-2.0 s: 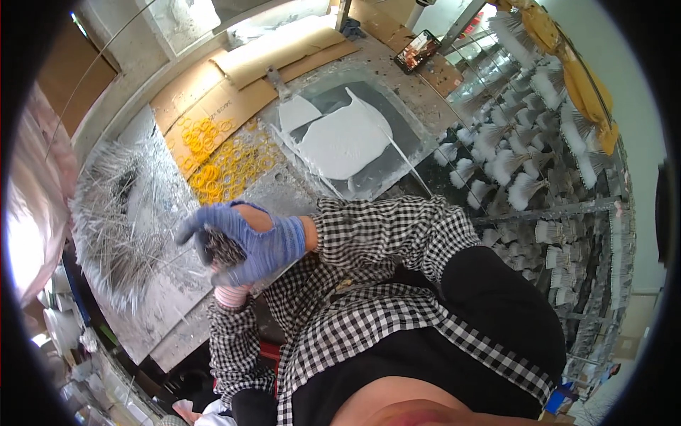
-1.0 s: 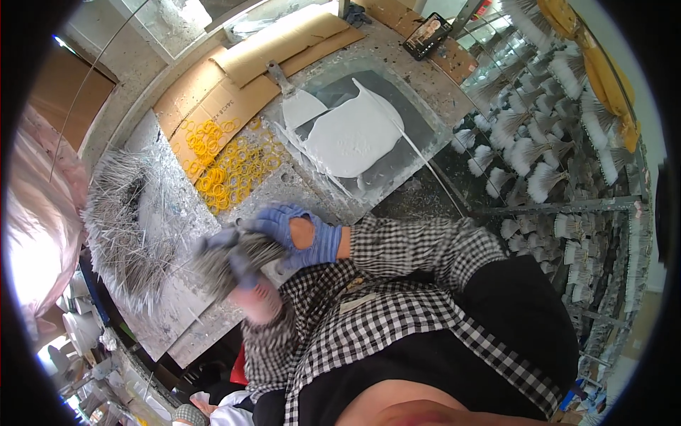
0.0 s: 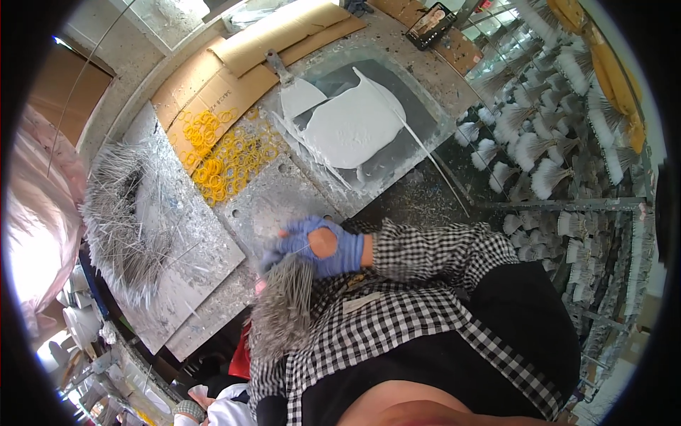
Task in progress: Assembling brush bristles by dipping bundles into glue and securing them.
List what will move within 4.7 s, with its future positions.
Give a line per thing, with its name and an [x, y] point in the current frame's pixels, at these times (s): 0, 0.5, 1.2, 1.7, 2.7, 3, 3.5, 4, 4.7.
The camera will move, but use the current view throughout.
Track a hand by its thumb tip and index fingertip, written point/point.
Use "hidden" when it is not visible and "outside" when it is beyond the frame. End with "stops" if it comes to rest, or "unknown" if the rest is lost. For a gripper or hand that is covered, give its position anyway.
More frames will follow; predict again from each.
grey bristle bundle: [283, 304] [285, 266] [281, 272] [286, 235] [327, 224] [301, 242] [299, 249] [271, 299] [292, 295]
left hand: [306, 271]/[300, 257] [318, 300]/[317, 291] [305, 314]/[302, 308] [300, 311]/[299, 308] [301, 298]/[302, 297] [348, 281]/[337, 266] [342, 293]/[337, 276] [335, 295]/[321, 266] [319, 283]/[267, 229]
right hand: [299, 278]/[269, 246] [324, 299]/[320, 285] [337, 289]/[326, 257] [339, 269]/[328, 255] [337, 263]/[336, 256] [326, 288]/[325, 277] [327, 306]/[323, 297] [322, 308]/[308, 291] [316, 273]/[283, 243]

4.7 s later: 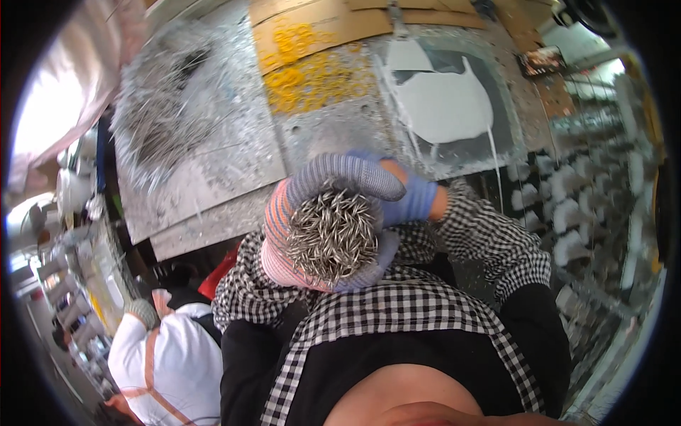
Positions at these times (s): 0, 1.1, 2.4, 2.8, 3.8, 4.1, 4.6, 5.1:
grey bristle bundle: [332, 234] hidden [277, 122] [337, 192] [345, 188] [333, 245] [348, 246] [324, 134]
left hand: [391, 230]/[370, 147] [384, 116]/[380, 98] [304, 180]/[273, 153] [364, 246]/[363, 230] [371, 224]/[370, 209] [383, 254]/[385, 216] [380, 289]/[391, 194] [360, 135]/[348, 115]
right hand: [353, 225]/[333, 180] [253, 292]/[177, 217] [325, 166]/[326, 150] [363, 242]/[365, 245] [361, 247]/[363, 250] [359, 260]/[346, 226] [352, 256]/[330, 226] [373, 154]/[363, 108]

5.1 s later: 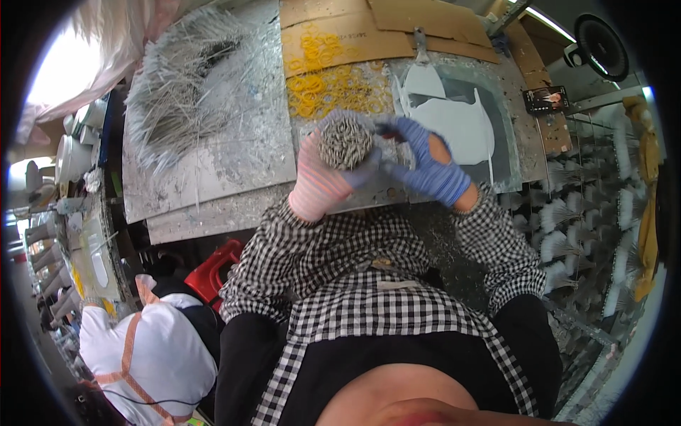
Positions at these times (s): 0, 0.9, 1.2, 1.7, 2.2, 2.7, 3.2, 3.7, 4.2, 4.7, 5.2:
grey bristle bundle: [345, 144] [373, 137] [376, 125] hidden hidden hidden hidden hidden hidden [494, 145] [313, 153]
left hand: [378, 149]/[369, 129] [395, 151]/[393, 138] [390, 140]/[389, 110] [392, 146]/[414, 128] [384, 145]/[400, 128] [421, 148]/[431, 136] [499, 120]/[505, 117] [497, 121]/[505, 116] [499, 124]/[506, 119] [496, 154]/[498, 120] [332, 163]/[337, 152]
right hand: [384, 168]/[380, 125] [381, 102]/[350, 52] [349, 171]/[343, 139] [353, 168]/[348, 139] [346, 179]/[348, 140] [348, 174]/[350, 150] [444, 135]/[451, 115] [439, 135]/[438, 120] [439, 133]/[441, 116] [421, 144]/[423, 124] [349, 102]/[345, 93]

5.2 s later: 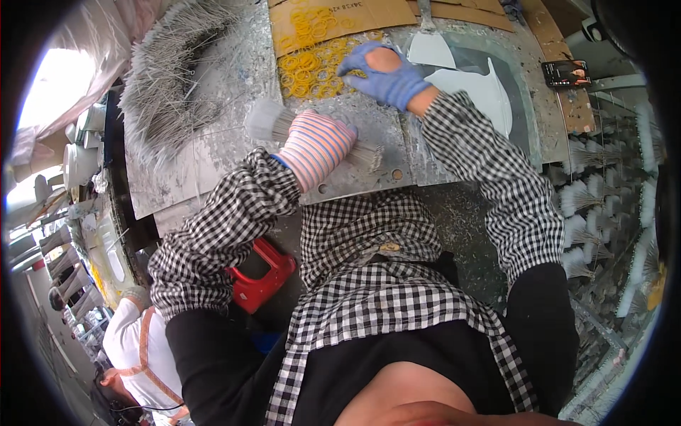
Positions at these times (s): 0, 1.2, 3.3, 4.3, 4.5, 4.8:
grey bristle bundle: [314, 136] [289, 121] [286, 237] [285, 237] [283, 238] [274, 244]
left hand: [334, 145]/[339, 133] [333, 128]/[326, 116] [282, 239]/[283, 233] [269, 237]/[276, 228] [268, 239]/[275, 229] [249, 241]/[261, 217]
right hand: [349, 81]/[345, 72] [334, 106]/[338, 45] [337, 171]/[335, 162] [336, 174]/[337, 166] [336, 174]/[336, 166] [329, 161]/[327, 152]

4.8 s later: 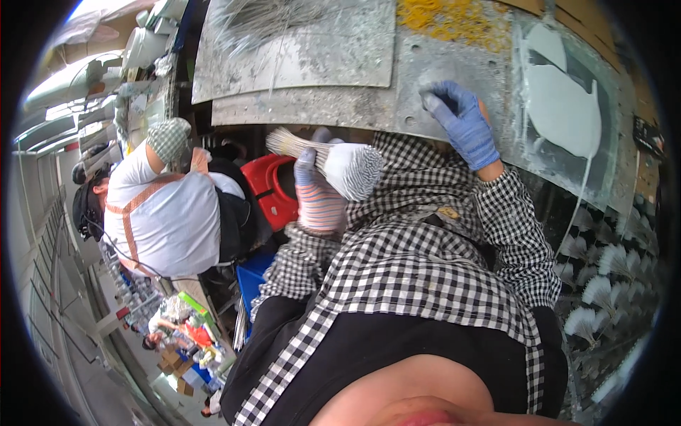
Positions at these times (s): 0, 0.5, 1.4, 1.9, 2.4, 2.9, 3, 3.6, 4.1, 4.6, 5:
grey bristle bundle: [330, 162] [512, 76] outside [445, 33] [413, 67] [300, 126] [297, 130] [302, 133] [309, 110] outside outside
left hand: [304, 148]/[327, 129] [520, 57]/[527, 55] outside [414, 105]/[430, 89] [387, 85]/[414, 69] [290, 128]/[300, 108] [288, 138]/[300, 123] [278, 145]/[292, 122] [280, 96]/[313, 77] [426, 11]/outside outside
right hand: [424, 96]/[423, 88] outside outside [261, 357]/[197, 293] [246, 339]/[216, 309] [358, 182]/[347, 173] [389, 151]/[382, 142] [410, 139]/[405, 131] [429, 94]/[425, 68] outside unknown

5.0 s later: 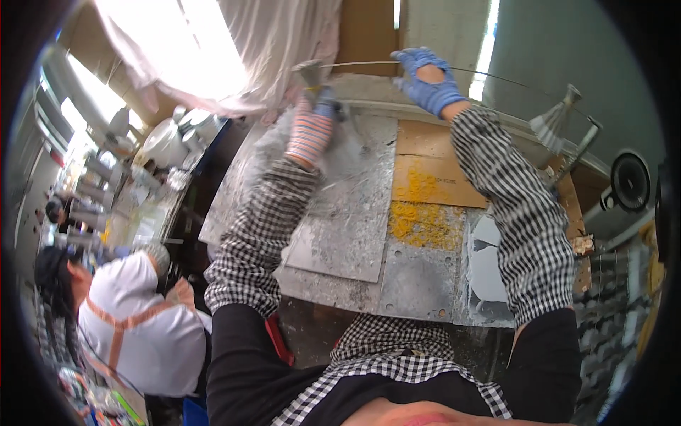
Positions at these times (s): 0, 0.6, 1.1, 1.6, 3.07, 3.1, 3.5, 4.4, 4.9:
grey bristle bundle: [321, 106] [310, 74] [340, 80] [479, 82] [451, 68] [455, 70] [457, 82] [537, 97] [561, 108]
banded white-tipped bristle bundle: [555, 120] [555, 120] [555, 120] [555, 120] [561, 94] [561, 95] [558, 88] [572, 244] [550, 303]
left hand: [328, 106]/[328, 98] [307, 62]/[294, 53] [336, 69]/[323, 55] [482, 67]/[476, 51] [465, 57]/[450, 47] [468, 58]/[453, 48] [469, 69]/[455, 59] [553, 84]/[535, 70] [575, 95]/[559, 83]
right hand: [389, 73]/[389, 49] [391, 59]/[388, 58] [398, 57]/[394, 50] [561, 97]/[579, 99] [557, 91]/[565, 85] [556, 91]/[564, 86] [558, 90]/[559, 93] [588, 225]/[592, 214] [575, 290]/[582, 284]

